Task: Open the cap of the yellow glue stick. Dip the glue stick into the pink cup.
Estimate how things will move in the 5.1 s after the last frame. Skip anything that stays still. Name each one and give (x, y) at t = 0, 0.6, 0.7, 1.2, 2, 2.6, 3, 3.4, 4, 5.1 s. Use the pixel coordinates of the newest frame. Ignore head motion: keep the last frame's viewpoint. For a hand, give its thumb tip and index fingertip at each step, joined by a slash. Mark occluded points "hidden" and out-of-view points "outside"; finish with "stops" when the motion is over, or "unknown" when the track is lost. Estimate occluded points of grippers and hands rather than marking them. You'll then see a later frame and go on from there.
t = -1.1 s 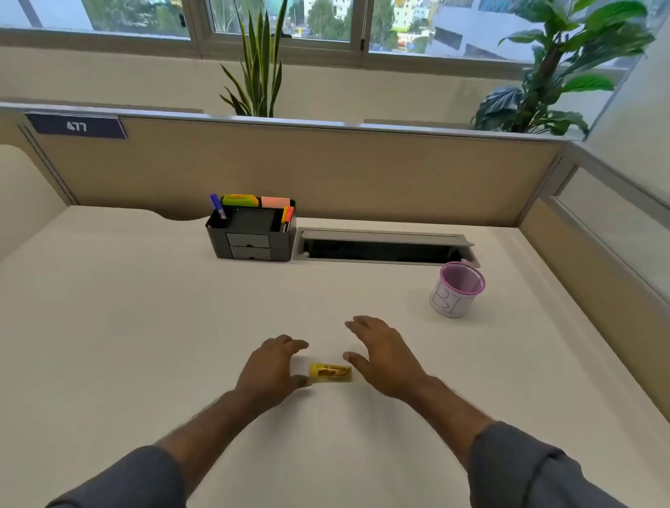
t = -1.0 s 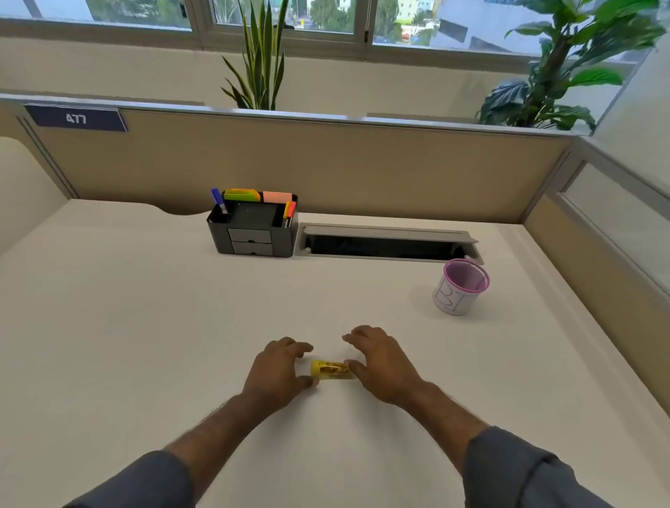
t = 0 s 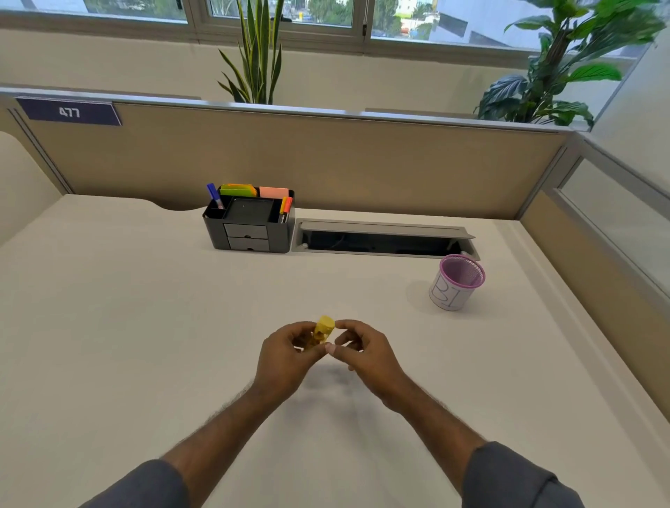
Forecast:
yellow glue stick tube: (318, 336) (327, 346) (328, 347) (329, 348) (321, 345) (324, 350) (344, 336) (407, 301) (480, 275) (472, 271)
yellow glue stick cap: (326, 324) (342, 338) (343, 340) (344, 341) (354, 355) (351, 363) stops
left hand: (333, 345)/(325, 331) (334, 356)/(338, 345) (333, 358)/(338, 351) (334, 357)/(337, 353) (321, 356)/(319, 341) (330, 360)/(328, 347) (350, 349)/(338, 323) (327, 344)/(309, 310) (325, 354)/(309, 319) (325, 354)/(309, 320)
right hand: (327, 345)/(331, 327) (336, 347)/(337, 337) (338, 348)/(338, 341) (340, 349)/(340, 342) (350, 364)/(349, 349) (345, 370)/(353, 339) (344, 350)/(345, 327) (402, 314)/(416, 298) (479, 276)/(480, 268) (477, 269)/(478, 262)

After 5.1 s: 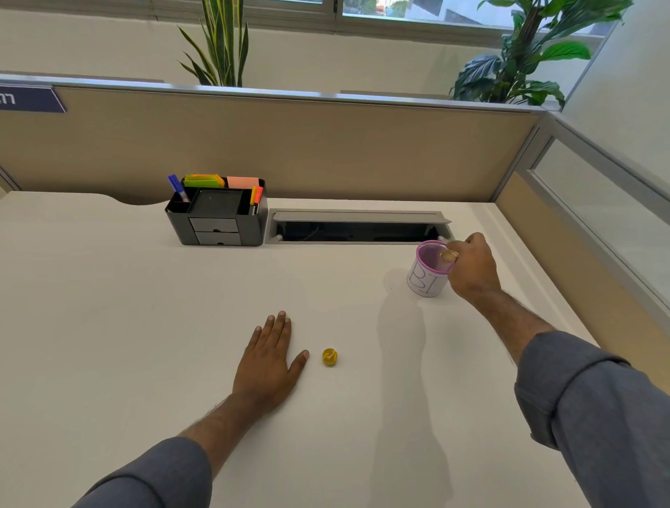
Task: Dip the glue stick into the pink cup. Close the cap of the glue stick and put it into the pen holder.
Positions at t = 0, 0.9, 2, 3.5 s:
yellow glue stick tube: (448, 257) (428, 247) (338, 301) (275, 267)
yellow glue stick cap: (330, 357) (326, 351) (313, 301) (253, 263)
left hand: (302, 349)/(284, 315) (334, 354)/(327, 340) (318, 314)/(313, 289) (254, 271)/(252, 247)
right hand: (452, 255)/(454, 247) (434, 255)/(418, 252) (354, 290)/(345, 292) (285, 268)/(283, 257)

